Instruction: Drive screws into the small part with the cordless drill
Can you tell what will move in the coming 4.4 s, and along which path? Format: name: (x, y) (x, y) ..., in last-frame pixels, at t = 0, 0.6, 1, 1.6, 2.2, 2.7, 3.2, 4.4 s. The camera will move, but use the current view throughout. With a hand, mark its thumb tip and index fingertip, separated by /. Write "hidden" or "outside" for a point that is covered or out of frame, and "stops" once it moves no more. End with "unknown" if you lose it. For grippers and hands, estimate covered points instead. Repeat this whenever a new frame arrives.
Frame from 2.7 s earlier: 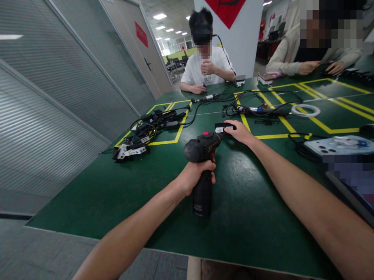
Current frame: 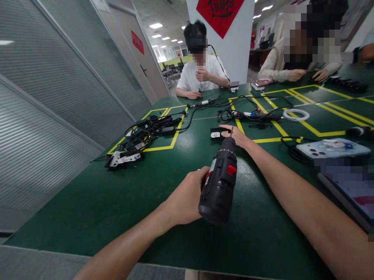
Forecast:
black cordless drill: (217, 187) (227, 218) (235, 226) (234, 213) stops
small black plastic part: (220, 131) (220, 132) (220, 132) (221, 132) (222, 133) (217, 135) (219, 132) (212, 137)
silver metal plate: (216, 135) (216, 135) (216, 135) (217, 135) (222, 136) (221, 135) (220, 135) (220, 117)
left hand: (224, 201)/(221, 184) (221, 223)/(222, 205) (219, 237)/(235, 193) (220, 146)/(219, 134) (222, 139)/(222, 130) (220, 136)/(218, 126) (217, 138)/(218, 133) (216, 143)/(212, 134)
right hand: (222, 133)/(219, 126) (222, 134)/(219, 127) (222, 134)/(220, 127) (221, 135)/(219, 127) (223, 125)/(219, 120) (211, 121)/(212, 128) unknown

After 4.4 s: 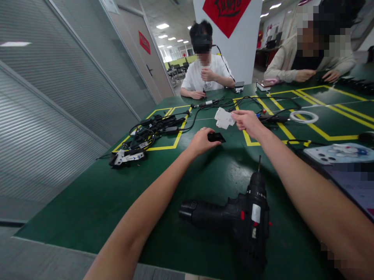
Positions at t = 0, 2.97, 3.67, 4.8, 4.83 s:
small black plastic part: (216, 138) (127, 185) stops
silver metal plate: (224, 118) (122, 177) (124, 181) stops
left hand: (219, 144)/(215, 134) (136, 174)/(117, 168) (209, 164)/(209, 160) (124, 180)/(116, 182) (124, 180)/(115, 182)
right hand: (230, 116)/(231, 116) (202, 162)/(193, 161) (203, 162)/(195, 156) (201, 151)/(201, 142) (201, 152)/(200, 143)

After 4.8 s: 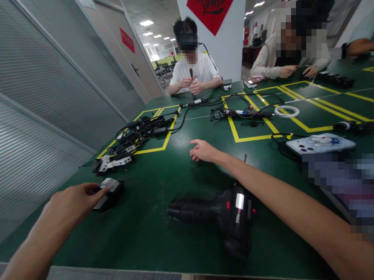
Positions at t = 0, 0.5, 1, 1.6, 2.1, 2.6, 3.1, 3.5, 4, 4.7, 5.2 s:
black cordless drill: (223, 213) (223, 213) (223, 213) (223, 213) (223, 213) (223, 213) (223, 213) (223, 213) (223, 213) (218, 233) (192, 201)
small black plastic part: (113, 194) (113, 194) (113, 194) (113, 194) (113, 194) (151, 171) (184, 150) (207, 137) stops
silver metal plate: (107, 189) (107, 189) (107, 189) (107, 189) (107, 189) (150, 169) (185, 154) (203, 141) (206, 142) (208, 140) (205, 139)
right hand: (190, 152)/(189, 143) (191, 155)/(187, 150) (191, 156)/(186, 153) (190, 157)/(186, 155) (191, 157)/(187, 156) (191, 157)/(186, 156) (193, 144)/(191, 140) (208, 143)/(205, 132) (209, 143)/(207, 135) (212, 140)/(211, 133) (209, 139)/(209, 131)

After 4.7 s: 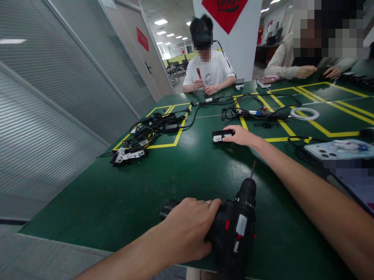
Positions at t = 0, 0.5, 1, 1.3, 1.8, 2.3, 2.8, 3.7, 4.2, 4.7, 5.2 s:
black cordless drill: (231, 231) (207, 197) (185, 166) (185, 168) (187, 168) (191, 169) stops

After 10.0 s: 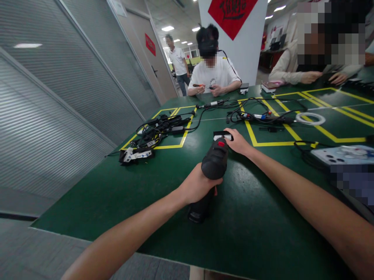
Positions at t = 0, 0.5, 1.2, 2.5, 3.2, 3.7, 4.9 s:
black cordless drill: (212, 170) (210, 169) (208, 169) (206, 168) (205, 168) (205, 166) (207, 165)
left hand: (222, 181)/(220, 176) (221, 179)/(222, 173) (220, 179)/(220, 172) (221, 177)/(220, 172) (221, 176)/(218, 171) (221, 174)/(218, 167) (221, 174)/(221, 168)

